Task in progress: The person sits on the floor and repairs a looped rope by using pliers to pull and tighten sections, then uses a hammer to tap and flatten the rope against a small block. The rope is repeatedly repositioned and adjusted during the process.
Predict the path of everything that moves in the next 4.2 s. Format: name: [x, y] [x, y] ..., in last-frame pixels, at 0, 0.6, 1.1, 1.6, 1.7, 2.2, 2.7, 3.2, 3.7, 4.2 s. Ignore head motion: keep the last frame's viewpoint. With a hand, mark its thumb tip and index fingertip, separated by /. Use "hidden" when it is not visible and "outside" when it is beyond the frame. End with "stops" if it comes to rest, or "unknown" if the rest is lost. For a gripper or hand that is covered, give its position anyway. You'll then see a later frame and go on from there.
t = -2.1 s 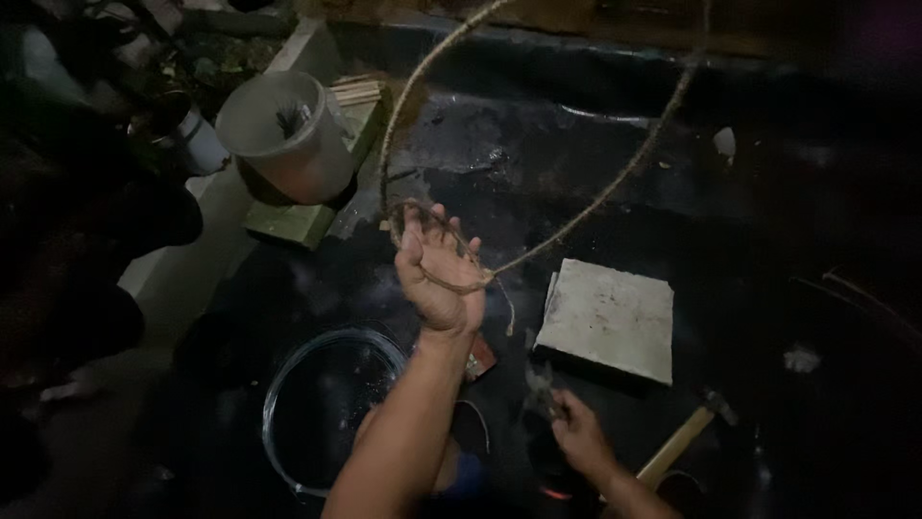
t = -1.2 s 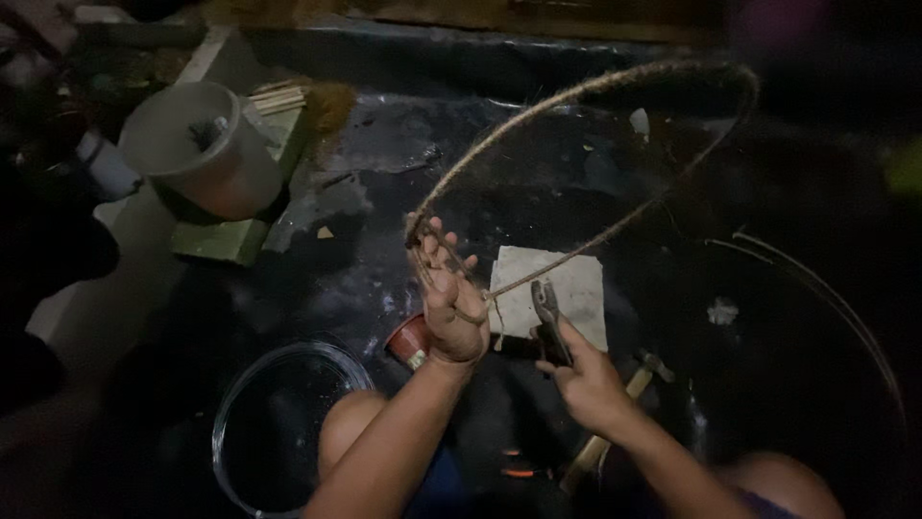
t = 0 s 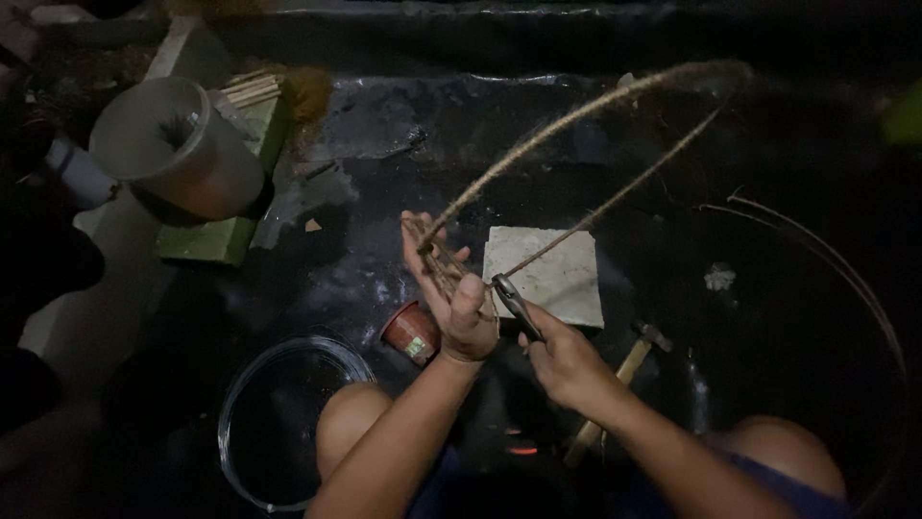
twine-wrapped wire loop: [598, 212] [592, 224] [588, 230] [589, 220] [595, 221] [589, 230] [583, 233] [600, 231] [602, 235] [602, 247]
gray metal pliers: [516, 306] [506, 318] [504, 324] [523, 309] [526, 307] [517, 313] [515, 316] [514, 311] [507, 316] [498, 323]
left hand: [471, 279]/[407, 217] [457, 294]/[398, 227] [465, 301]/[401, 224] [444, 287]/[388, 218] [452, 289]/[392, 219] [455, 296]/[395, 224] [459, 303]/[399, 223] [459, 294]/[398, 219] [461, 298]/[400, 225] [457, 296]/[406, 235]
right hand: [531, 348]/[508, 299] [497, 345]/[491, 337] [496, 350]/[494, 353] [519, 339]/[515, 303] [523, 336]/[520, 294] [510, 339]/[502, 328] [507, 338]/[489, 331] [507, 338]/[496, 327] [506, 341]/[504, 333] [512, 352]/[515, 347]

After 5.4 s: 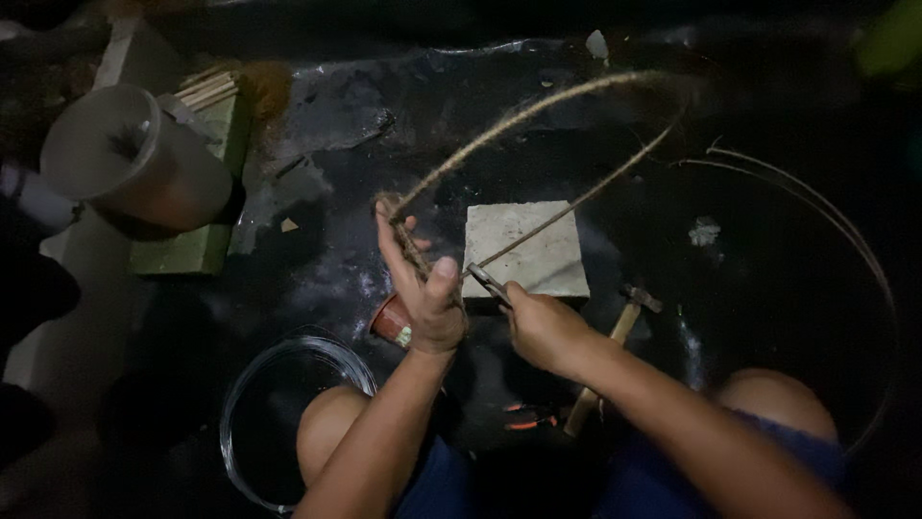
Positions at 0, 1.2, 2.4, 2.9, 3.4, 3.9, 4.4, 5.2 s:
twine-wrapped wire loop: [576, 202] [578, 200] [550, 191] [539, 175] [568, 184] [556, 194] [558, 203] [569, 199]
gray metal pliers: [491, 285] [487, 288] [494, 290] [524, 269] [517, 265] [509, 271] [506, 279] [525, 262]
left hand: [449, 264]/[385, 201] [425, 262]/[392, 209] [369, 227]/[383, 214] [349, 240]/[374, 212] [415, 267]/[375, 219] [422, 266]/[377, 218] [432, 262]/[382, 224] [422, 248]/[377, 215]
right hand: [508, 310]/[509, 302] [497, 319]/[488, 281] [511, 320]/[509, 300] [532, 305]/[532, 253] [526, 295]/[529, 243] [517, 293]/[525, 289] [524, 300]/[527, 288] [533, 289]/[537, 283]

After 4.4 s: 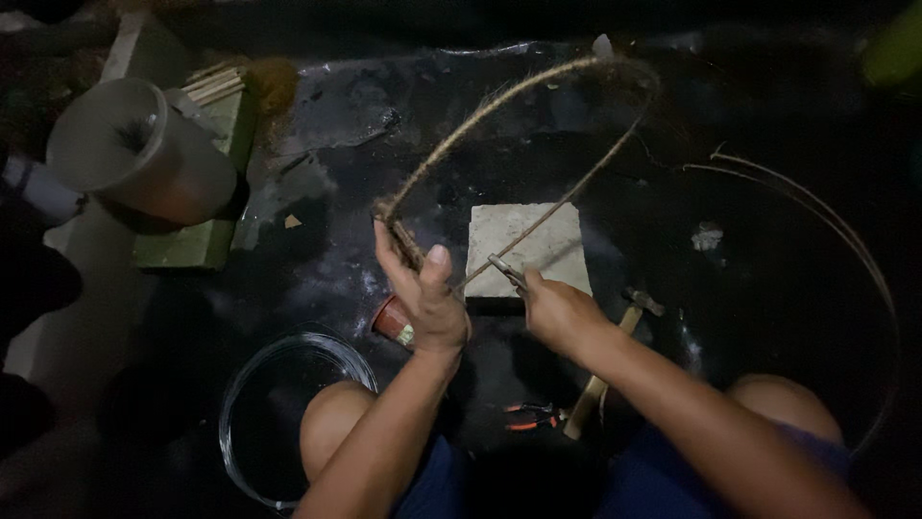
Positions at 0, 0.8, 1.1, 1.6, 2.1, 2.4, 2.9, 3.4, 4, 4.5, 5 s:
gray metal pliers: [511, 275] [532, 259] [529, 264] [522, 270] [535, 259] [536, 255] [530, 263] [532, 258] stops
left hand: [438, 256]/[388, 217] [429, 241]/[383, 209] [437, 246]/[385, 210] [448, 246]/[389, 220] [427, 238]/[383, 205] [443, 241]/[386, 204] [435, 240]/[382, 215] [443, 236]/[385, 208] [455, 242]/[387, 214] [453, 242]/[392, 220] [441, 230]/[382, 208]
right hand: [530, 297]/[532, 285] [539, 286]/[543, 280] [539, 288]/[544, 277] [550, 297]/[547, 287] [543, 282]/[548, 277] [544, 278]/[547, 267] [539, 282]/[548, 283] [541, 277]/[551, 273] [559, 278]/[559, 273] [559, 280]/[557, 269] [540, 280]/[546, 270]

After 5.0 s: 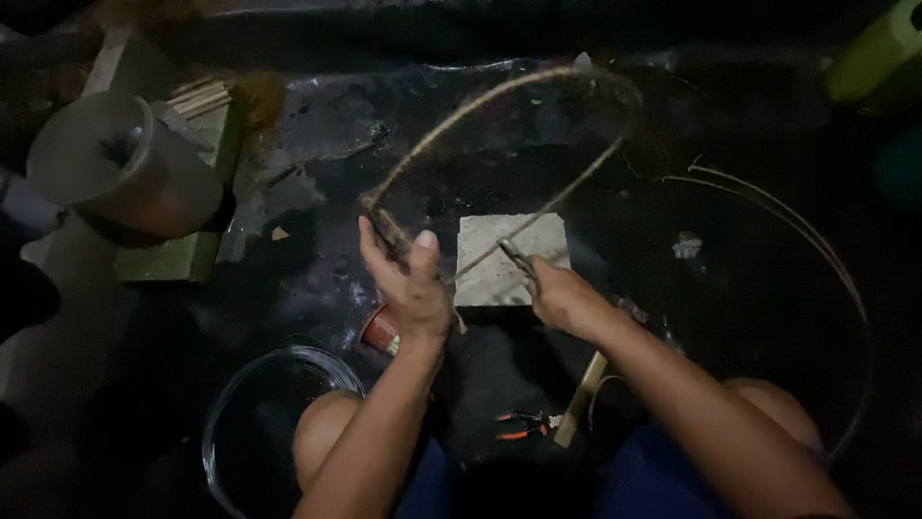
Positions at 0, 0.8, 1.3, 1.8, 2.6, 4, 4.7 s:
twine-wrapped wire loop: [555, 202] [552, 203] [551, 203] [556, 207] [564, 209] [648, 177] [616, 177]
gray metal pliers: [519, 259] [523, 256] [523, 259] [523, 266] [538, 254] [605, 230] [585, 239]
left hand: [428, 238]/[368, 217] [432, 241]/[366, 228] [459, 254]/[378, 234] [472, 256]/[386, 237] [453, 247]/[382, 227] [403, 257]/[461, 242] [401, 253]/[444, 238]
right hand: [527, 286]/[533, 277] [532, 283]/[537, 280] [533, 280]/[540, 272] [540, 284]/[541, 281] [549, 278]/[556, 272] [579, 227]/[572, 236] [554, 238]/[545, 247]

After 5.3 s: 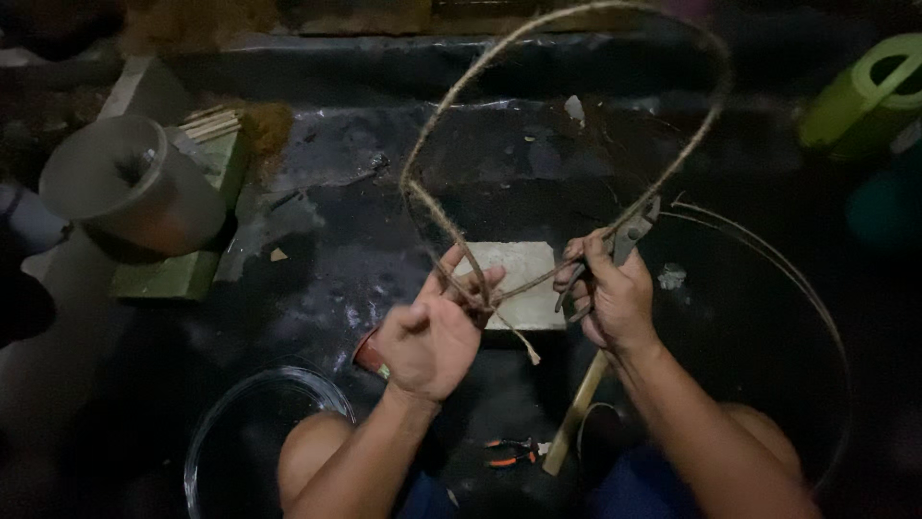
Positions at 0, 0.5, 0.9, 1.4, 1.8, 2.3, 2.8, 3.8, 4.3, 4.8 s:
twine-wrapped wire loop: [644, 199] [634, 197] [581, 212] [570, 233] [523, 236] [536, 243] [548, 250] [546, 262] [537, 270] [540, 251]
gray metal pliers: [622, 242] [607, 246] [576, 269] [552, 280] [562, 311] [537, 318] [537, 320] [536, 334] [531, 341] [532, 321]
left hand: [436, 306]/[465, 253] [468, 335]/[522, 291] [516, 311]/[539, 319] [513, 319]/[525, 320] [498, 316]/[515, 310] [504, 322]/[516, 302] [506, 322]/[518, 308] [509, 336]/[520, 333] [504, 349]/[514, 343] [499, 325]/[511, 315]
right hand: [595, 236]/[585, 245] [585, 246]/[577, 256] [550, 282]/[541, 294] [531, 293]/[522, 297] [561, 335]/[548, 305] [557, 348]/[544, 305] [549, 340]/[537, 303] [542, 347]/[551, 351] [549, 359]/[553, 356] [548, 340]/[548, 330]

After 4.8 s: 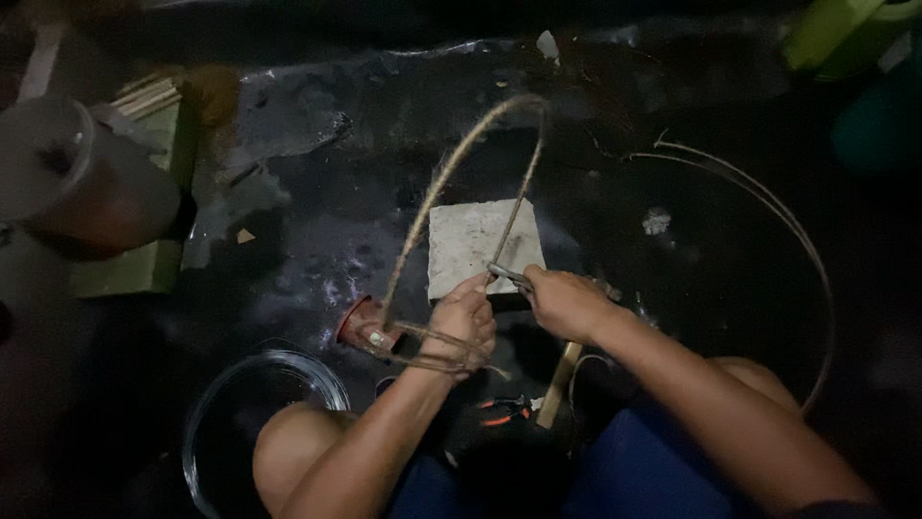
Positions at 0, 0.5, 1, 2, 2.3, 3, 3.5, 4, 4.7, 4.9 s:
twine-wrapped wire loop: [517, 205] [532, 203] [529, 206] [530, 204] [527, 201] [526, 204] [512, 210] [515, 226] [513, 218] [516, 215]
left hand: [481, 287]/[493, 274] [483, 287]/[496, 268] [480, 290]/[496, 269] [478, 292]/[488, 273] [477, 289]/[491, 268] [480, 290]/[494, 267] [481, 281]/[494, 287] [486, 293]/[501, 301] [482, 286]/[500, 291] [481, 284]/[497, 284]

